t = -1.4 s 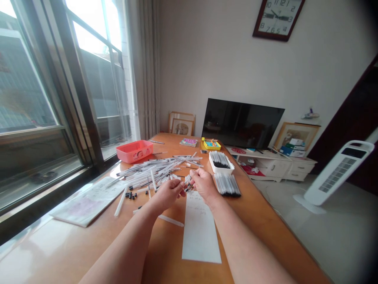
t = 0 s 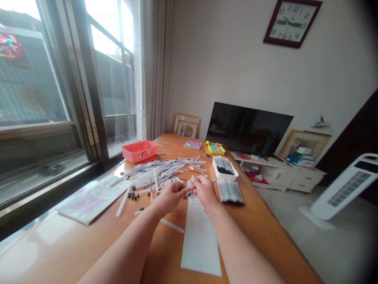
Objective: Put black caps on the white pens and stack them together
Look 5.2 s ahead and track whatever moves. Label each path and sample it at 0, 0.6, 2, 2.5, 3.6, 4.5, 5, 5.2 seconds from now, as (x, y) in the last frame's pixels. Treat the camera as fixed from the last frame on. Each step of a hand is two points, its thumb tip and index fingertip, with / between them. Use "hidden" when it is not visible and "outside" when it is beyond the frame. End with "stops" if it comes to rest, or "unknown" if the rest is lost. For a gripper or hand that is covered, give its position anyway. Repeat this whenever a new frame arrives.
white pen: (185, 189) (160, 182) (167, 184) (169, 184) (175, 183) stops
left hand: (191, 188)/(188, 196) (164, 169)/(161, 173) (161, 171)/(159, 173) (163, 171)/(162, 174) (170, 175)/(164, 179) (171, 176)/(163, 180) (171, 173)/(165, 178) (170, 171)/(169, 175)

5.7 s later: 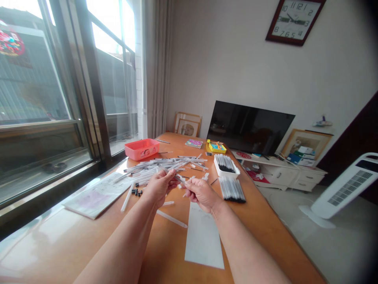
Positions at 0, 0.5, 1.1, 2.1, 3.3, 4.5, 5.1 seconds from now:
white pen: (181, 179) (180, 178) (185, 172) (237, 164) hidden hidden hidden
left hand: (177, 170)/(175, 175) (177, 169)/(174, 174) (183, 177)/(183, 176) (177, 172)/(175, 169) unknown
right hand: (185, 182)/(186, 189) (184, 180)/(184, 187) (191, 170)/(187, 168) (240, 165)/(241, 164) (240, 193)/(237, 192) (195, 190)/(191, 190) (191, 192)/(190, 193)

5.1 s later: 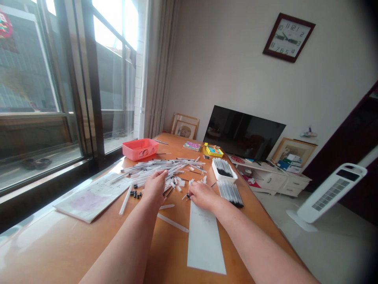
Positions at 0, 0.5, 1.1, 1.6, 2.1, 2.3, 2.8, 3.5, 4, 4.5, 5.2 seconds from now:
white pen barrel: (166, 207) (166, 207) (166, 207) (164, 206) (178, 180) (179, 180) (182, 177) (189, 183) (186, 181) (170, 172) (171, 171)
thin pen refill: hidden hidden hidden hidden hidden (186, 202) (211, 167) (209, 168) (193, 182) hidden hidden
right hand: (192, 195)/(191, 196) (192, 195)/(190, 197) (187, 192)/(181, 188) (173, 205)/(172, 206) (186, 188)/(185, 190) (190, 184)/(186, 188) (205, 168)/(200, 171) (201, 171)/(199, 174) (204, 169)/(198, 174) (194, 187)/(189, 184) (186, 196)/(186, 197)

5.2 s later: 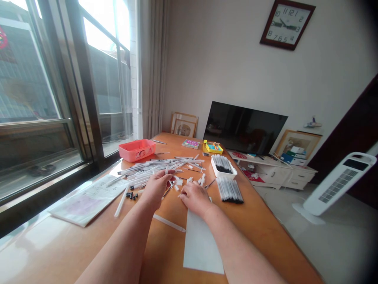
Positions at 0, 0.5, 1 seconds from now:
white pen barrel: (166, 171) (181, 179) (183, 180)
small black pen cap: (179, 196) (192, 174) (187, 175)
left hand: (174, 175)/(175, 172) (187, 183)/(190, 182) (189, 184)/(192, 184)
right hand: (182, 195)/(183, 196) (196, 171)/(192, 173) (192, 173)/(188, 174)

